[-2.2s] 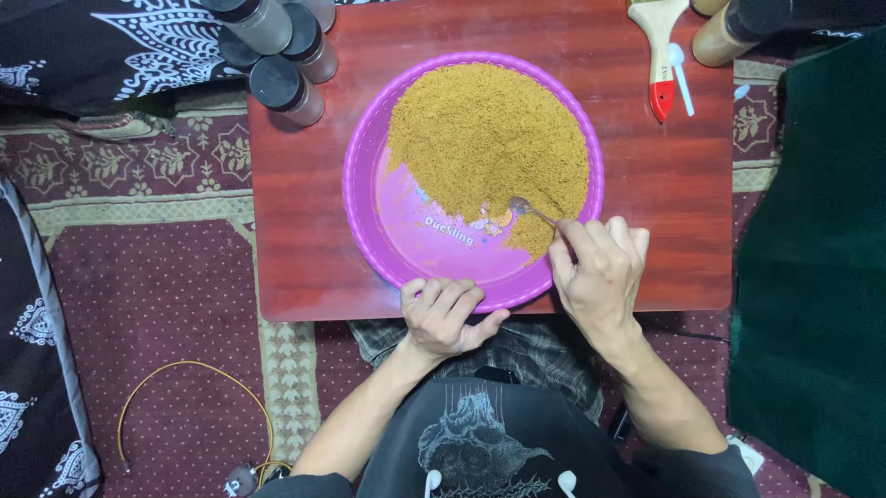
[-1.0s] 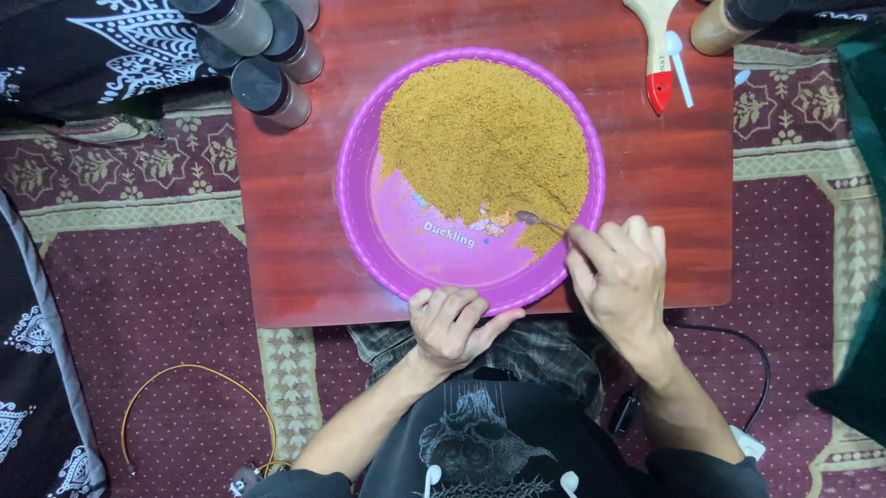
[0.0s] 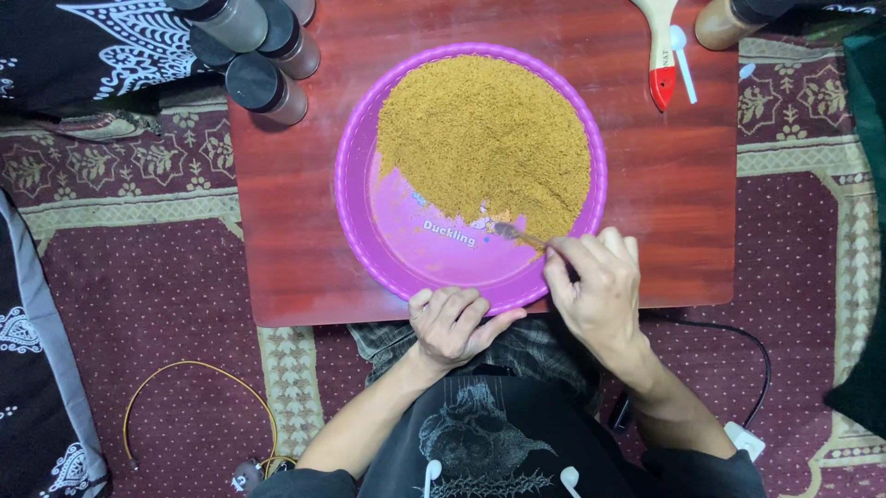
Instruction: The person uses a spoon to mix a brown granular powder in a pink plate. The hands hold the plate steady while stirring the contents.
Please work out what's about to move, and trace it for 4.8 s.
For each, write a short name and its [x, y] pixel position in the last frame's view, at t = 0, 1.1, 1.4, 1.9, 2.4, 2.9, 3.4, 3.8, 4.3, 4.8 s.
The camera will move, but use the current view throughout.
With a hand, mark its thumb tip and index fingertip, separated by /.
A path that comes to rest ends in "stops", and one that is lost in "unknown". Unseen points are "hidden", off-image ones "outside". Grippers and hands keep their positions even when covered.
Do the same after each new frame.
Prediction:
pink plastic plate: [471, 178] [471, 177] [472, 176] [471, 176] [478, 148] [488, 97] [483, 95] stops
small metal spoon: [526, 239] [536, 254] [545, 248] [554, 218] [561, 188] [553, 153] [567, 133] [556, 134] [555, 123] [555, 167]
left hand: [520, 307]/[485, 308] [519, 308]/[487, 307] [519, 306]/[487, 307] [521, 307]/[486, 305] [532, 278]/[495, 272] [538, 230]/[496, 222] [549, 225]/[521, 211] [548, 222]/[517, 210] stops
right hand: [551, 252]/[548, 251] [564, 266]/[561, 266] [567, 263]/[564, 264] [577, 233]/[575, 235] [586, 205]/[582, 203] [575, 160]/[577, 162] [583, 145]/[586, 144] [580, 145]/[578, 147] [577, 135]/[576, 135] [580, 171]/[581, 174]

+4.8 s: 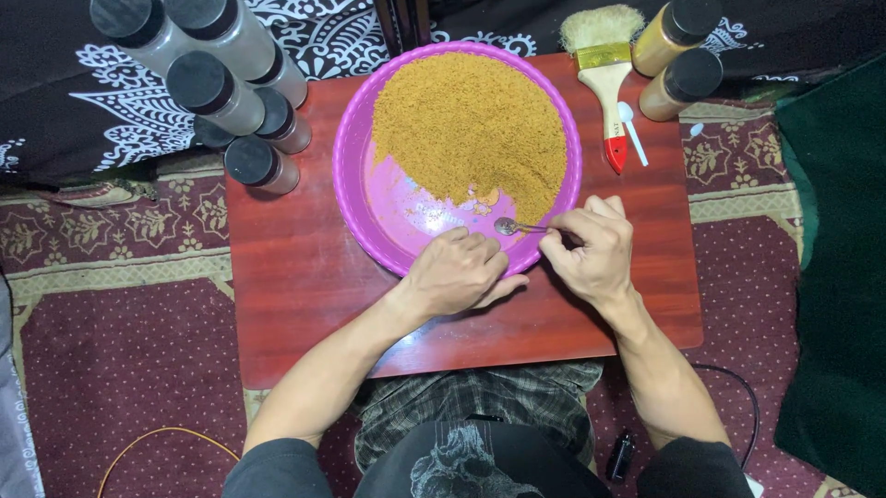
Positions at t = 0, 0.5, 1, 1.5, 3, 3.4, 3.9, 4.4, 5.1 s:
small metal spoon: [526, 227] [541, 203] [537, 190] [544, 169] [542, 103] [540, 238] [532, 238] [528, 241] [552, 207]
right hand: [549, 230]/[550, 233] [564, 208]/[565, 215] [557, 197]/[559, 199] [571, 170]/[570, 173] [563, 130]/[563, 130] [563, 246]/[564, 248] [541, 256]/[558, 243] [552, 247]/[560, 245] [581, 211]/[592, 210]

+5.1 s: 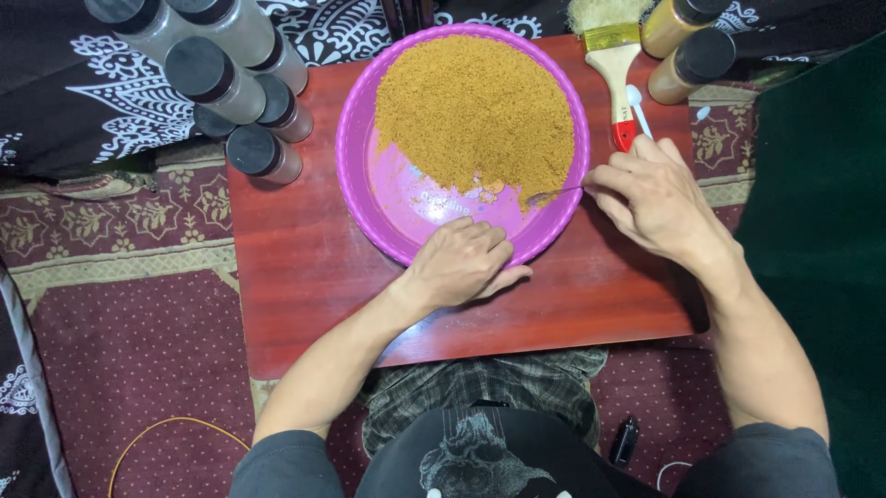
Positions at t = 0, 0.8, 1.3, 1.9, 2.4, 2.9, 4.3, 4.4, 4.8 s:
small metal spoon: [559, 194] [522, 138] [538, 95] [545, 209] [521, 176] [507, 145] [529, 70] [532, 69] [539, 188]
right hand: [589, 197]/[600, 196] [551, 137]/[553, 133] [572, 99]/[569, 106] [570, 209]/[572, 205] [546, 175]/[546, 172] [533, 141]/[533, 142] [553, 85]/[552, 84] [556, 91]/[556, 89] [567, 195]/[570, 196]

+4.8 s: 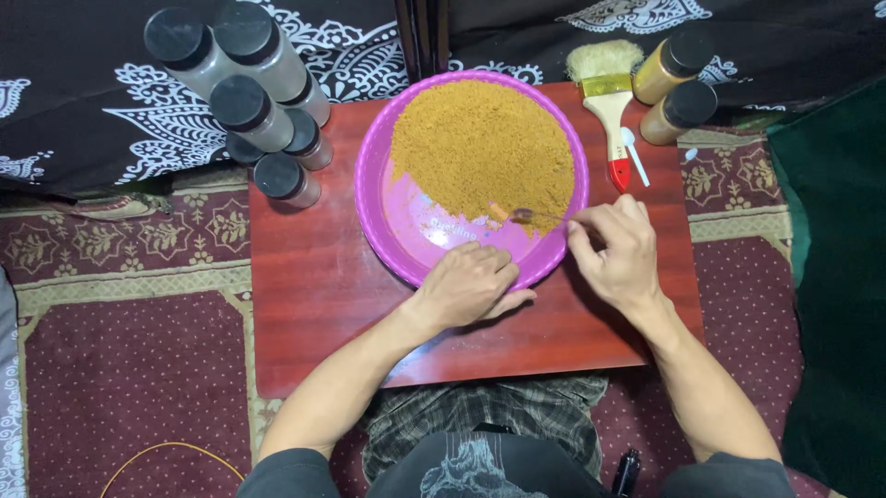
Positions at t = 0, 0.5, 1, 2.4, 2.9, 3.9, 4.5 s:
small metal spoon: [543, 217] [527, 193] [540, 158] [564, 223] [569, 210] [569, 207] [578, 192]
right hand: [568, 223]/[572, 225] [544, 196]/[548, 193] [565, 164]/[566, 164] [586, 232]/[590, 228] [590, 206]/[594, 205] [588, 208]/[592, 209] [599, 192]/[600, 194]

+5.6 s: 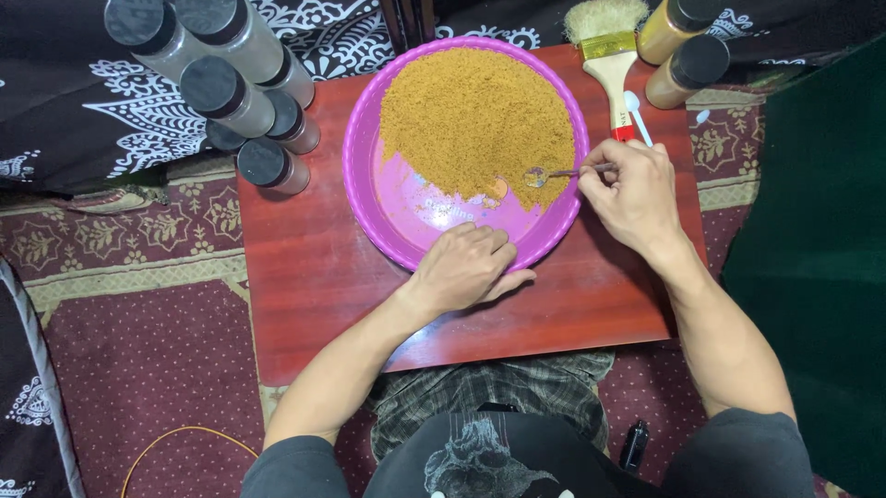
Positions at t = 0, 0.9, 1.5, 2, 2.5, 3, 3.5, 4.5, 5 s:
small metal spoon: [562, 173] [557, 185] [559, 188] [548, 181] [550, 181] [536, 177] [535, 178] [541, 173] [543, 172]
right hand: [582, 173]/[586, 175] [575, 187]/[578, 186] [581, 188]/[586, 191] [566, 184]/[567, 184] [572, 186]/[573, 188] [554, 179]/[555, 181] [555, 180]/[558, 182] [560, 175]/[564, 180] [559, 173]/[564, 178]

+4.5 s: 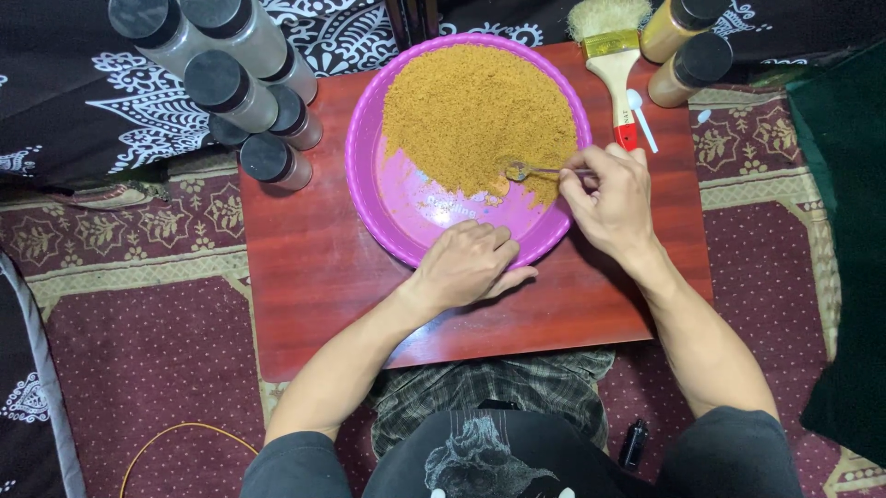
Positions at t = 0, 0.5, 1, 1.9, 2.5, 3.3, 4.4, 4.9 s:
small metal spoon: [544, 172] [546, 170] [534, 162] [554, 139] [566, 131] [573, 189] [546, 225] [559, 204]
right hand: [562, 173]/[566, 179] [561, 172]/[566, 176] [548, 164]/[555, 167] [571, 145]/[576, 147] [591, 138]/[591, 142] [599, 214]/[597, 206] [569, 235]/[569, 233] [584, 212]/[586, 212]

